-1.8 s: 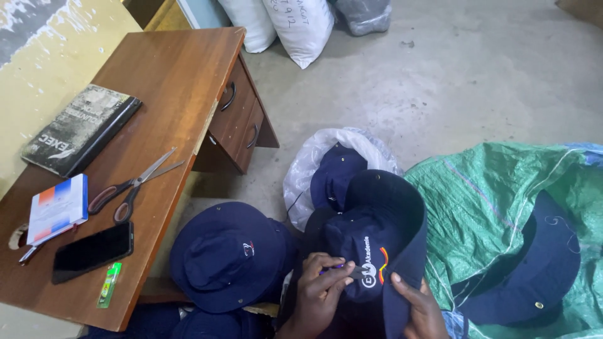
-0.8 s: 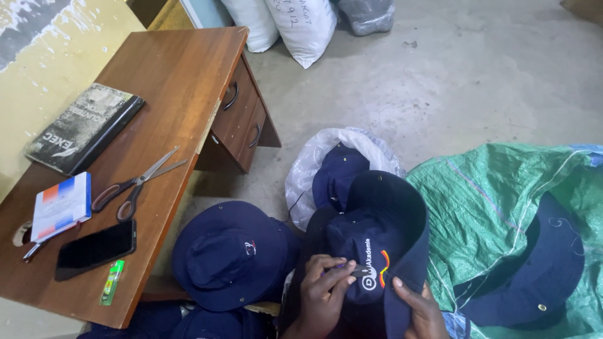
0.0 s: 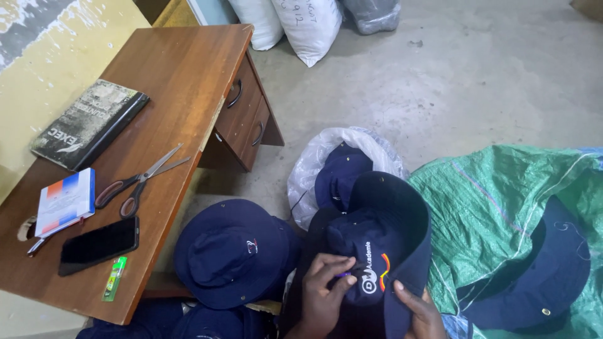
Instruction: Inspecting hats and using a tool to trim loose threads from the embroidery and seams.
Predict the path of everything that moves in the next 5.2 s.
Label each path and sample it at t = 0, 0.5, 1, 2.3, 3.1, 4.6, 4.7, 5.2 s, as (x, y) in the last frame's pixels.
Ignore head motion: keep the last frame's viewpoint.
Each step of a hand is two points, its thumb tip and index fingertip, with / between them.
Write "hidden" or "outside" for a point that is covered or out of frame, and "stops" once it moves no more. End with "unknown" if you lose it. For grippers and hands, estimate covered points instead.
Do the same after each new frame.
small purple thread-trimming tool: (344, 275) (342, 265) (339, 268) (355, 283) (353, 280) (362, 275) stops
left hand: (353, 274)/(354, 260) (353, 269)/(360, 263) (353, 276)/(353, 259) (358, 287)/(357, 272) stops
right hand: (394, 282)/(395, 263) (393, 284)/(391, 263) (394, 284)/(393, 263) (396, 285)/(397, 261) (397, 286)/(394, 261) (387, 286)/(391, 263) (386, 285)/(391, 261) (378, 288)/(387, 261)

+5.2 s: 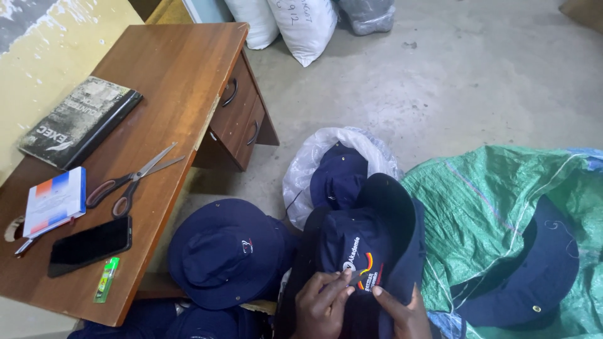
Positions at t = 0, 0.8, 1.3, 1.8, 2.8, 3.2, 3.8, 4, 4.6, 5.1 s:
left hand: (350, 284)/(349, 272) (351, 281)/(352, 272) (348, 281)/(347, 269) (355, 289)/(349, 273) (355, 291)/(352, 272) (358, 291)/(354, 271) (353, 288)/(350, 273) (352, 291)/(350, 274) (351, 286)/(351, 270) (328, 259)/(338, 244)
right hand: (373, 287)/(382, 261) (371, 285)/(366, 261) (375, 285)/(377, 258) (367, 282)/(371, 264) (370, 282)/(375, 264) (369, 286)/(375, 274) (367, 285)/(371, 270) (368, 284)/(371, 269) (374, 284)/(374, 269) (382, 274)/(384, 260)

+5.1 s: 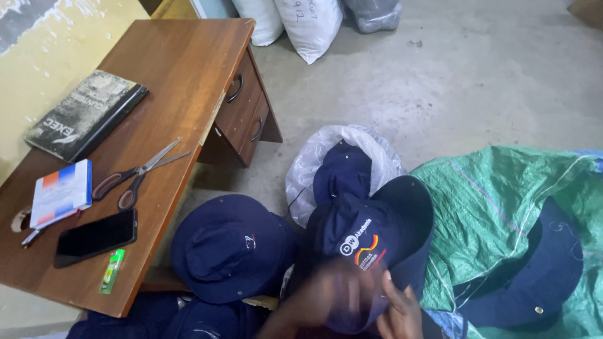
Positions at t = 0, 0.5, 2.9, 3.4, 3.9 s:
navy bucket hat with embroidered logos: (369, 247) (367, 245) (398, 265) (381, 274) (285, 248)
left hand: (333, 257)/(344, 243) (314, 241)/(312, 222) (387, 314)/(401, 304) (376, 314)/(372, 273) (257, 251)/(262, 244)
right hand: (386, 275)/(388, 261) (391, 298)/(385, 277) unknown

